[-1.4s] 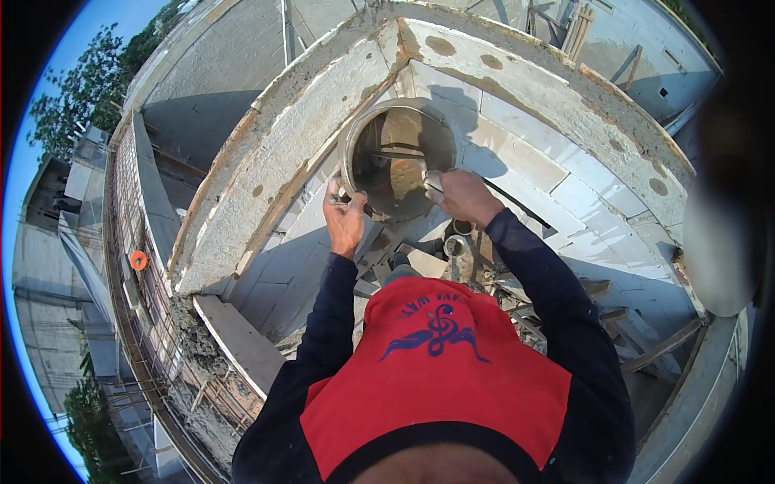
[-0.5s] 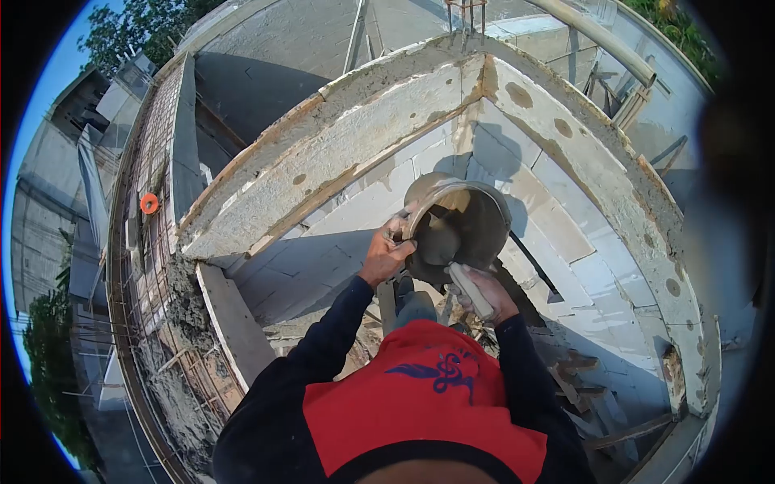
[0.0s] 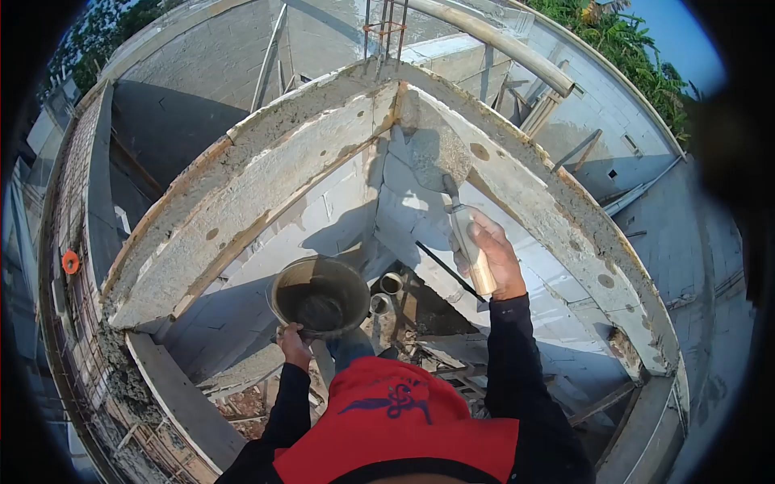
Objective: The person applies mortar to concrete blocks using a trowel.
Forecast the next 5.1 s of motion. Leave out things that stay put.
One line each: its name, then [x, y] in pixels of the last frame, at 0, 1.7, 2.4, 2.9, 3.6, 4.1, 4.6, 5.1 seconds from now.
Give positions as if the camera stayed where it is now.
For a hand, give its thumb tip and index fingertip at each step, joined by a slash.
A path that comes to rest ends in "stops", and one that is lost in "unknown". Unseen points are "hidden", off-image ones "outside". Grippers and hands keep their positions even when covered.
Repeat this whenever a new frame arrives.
black mortar bucket: [320, 296] [428, 292] hidden hidden hidden hidden hidden hidden
trowel with pale wooden handle: [453, 196] [532, 307] hidden hidden hidden [449, 364] [456, 378] [594, 300]
left hand: [298, 324]/[292, 326] [315, 369]/[313, 357] [322, 331]/[320, 332] [321, 389]/[320, 390] [321, 388]/[317, 389] [335, 352]/[332, 345] [340, 319]/[335, 317] [350, 304]/[344, 301]
right hand: [476, 226]/[453, 214] [501, 329]/[511, 328] [429, 379]/[429, 372] [426, 354]/[427, 351] [416, 358]/[424, 352] [433, 374]/[440, 379] [443, 379]/[437, 384] [576, 309]/[571, 309]

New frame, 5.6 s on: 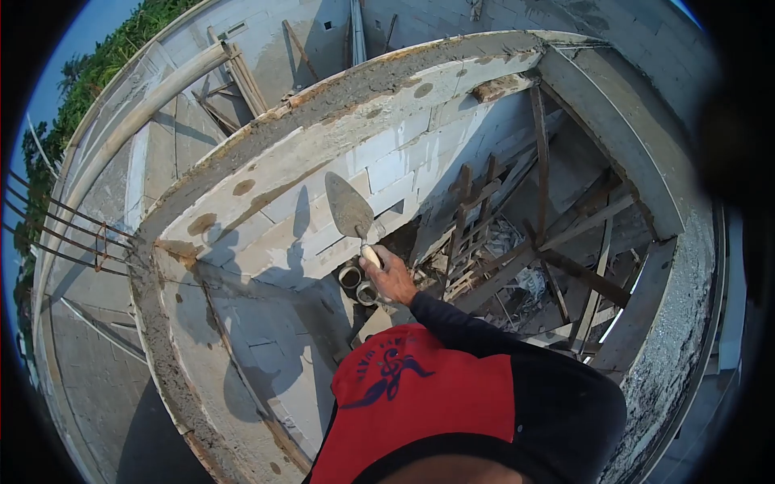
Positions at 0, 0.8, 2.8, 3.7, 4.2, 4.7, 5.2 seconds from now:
trowel with pale wooden handle: [357, 225] [479, 288] [667, 339] [663, 343] stops
left hand: [342, 368]/[334, 368] [315, 326]/[331, 327] [367, 194]/[366, 203] [377, 313]/[377, 309] [519, 211]/[509, 218] [585, 237]/[581, 251] [561, 221]/[556, 216]
right hand: [365, 260]/[367, 255] [475, 285]/[471, 288] [662, 338]/[659, 344] [662, 345]/[658, 342] [664, 344]/[661, 345] stops

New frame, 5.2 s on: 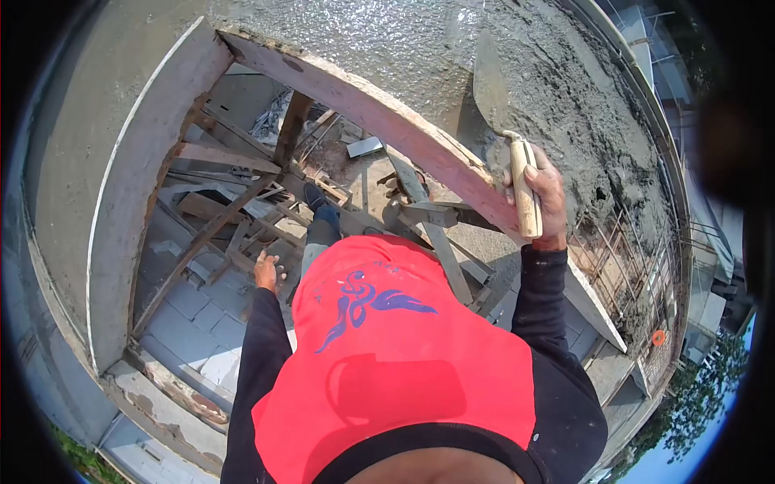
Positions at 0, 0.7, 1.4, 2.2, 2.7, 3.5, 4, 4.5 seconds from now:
trowel with pale wooden handle: [504, 131] [455, 121] stops
left hand: [271, 256]/[263, 251] [303, 306]/[299, 303] [339, 358]/[345, 343] [418, 367]/[408, 366] [409, 421]/[407, 412] [402, 474]/[400, 473] [421, 398]/[415, 396] [484, 364]/[480, 366]
right hand: [531, 166]/[512, 142] [478, 137]/[486, 129] [483, 144]/[474, 132] [495, 150]/[482, 136] [501, 159]/[479, 132] [402, 333]/[401, 316] [405, 379]/[416, 360] [441, 257]/[427, 251]

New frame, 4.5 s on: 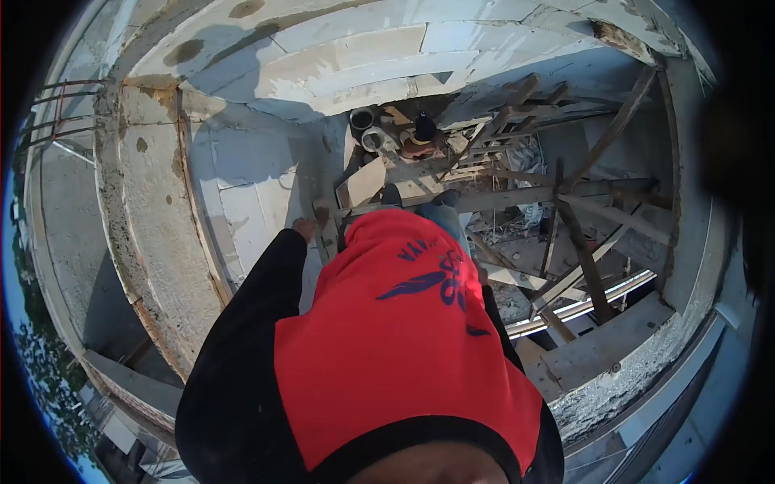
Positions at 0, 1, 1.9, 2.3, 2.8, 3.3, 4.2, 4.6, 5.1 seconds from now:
left hand: [316, 235]/[311, 226] [419, 57]/[431, 36] [310, 81]/[287, 77] [268, 106]/[249, 105] [349, 58]/[344, 49] [408, 57]/[407, 50] [394, 96]/[385, 76] stops
right hand: [454, 268]/[463, 259] [479, 232]/[476, 236] [440, 189]/[443, 182] [439, 188]/[442, 184] [441, 189]/[443, 186] [443, 187]/[444, 187] stops

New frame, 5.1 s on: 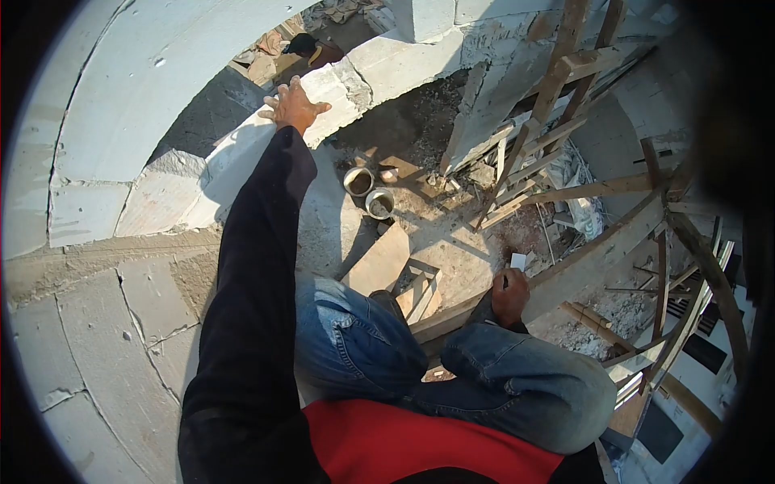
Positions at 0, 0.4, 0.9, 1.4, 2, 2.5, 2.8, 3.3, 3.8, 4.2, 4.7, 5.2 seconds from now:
left hand: [326, 107]/[294, 78] [303, 115]/[295, 76] [295, 118]/[290, 90] [321, 113]/[301, 92] unknown

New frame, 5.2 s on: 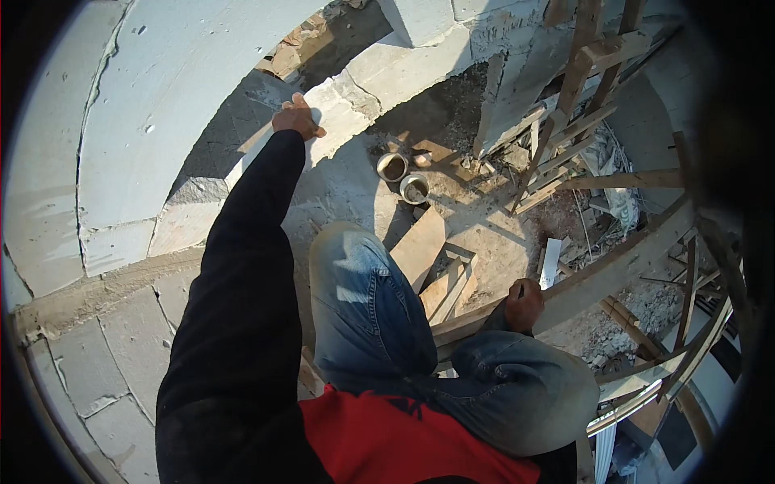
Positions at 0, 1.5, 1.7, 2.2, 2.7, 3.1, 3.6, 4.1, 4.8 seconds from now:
left hand: [323, 133]/[299, 106] [323, 135]/[295, 102] [323, 133]/[297, 103] [324, 133]/[295, 100] [325, 135]/[295, 100] [324, 134]/[295, 99] [324, 133]/[297, 102] [323, 130]/[299, 101] [310, 123]/[289, 89]
right hand: [518, 283]/[518, 286] [517, 284]/[517, 286] [517, 284]/[518, 286] [518, 284]/[519, 286] [519, 285]/[519, 286] [519, 285]/[519, 286] [519, 273]/[521, 277] [524, 274]/[525, 276] [554, 297]/[557, 298]

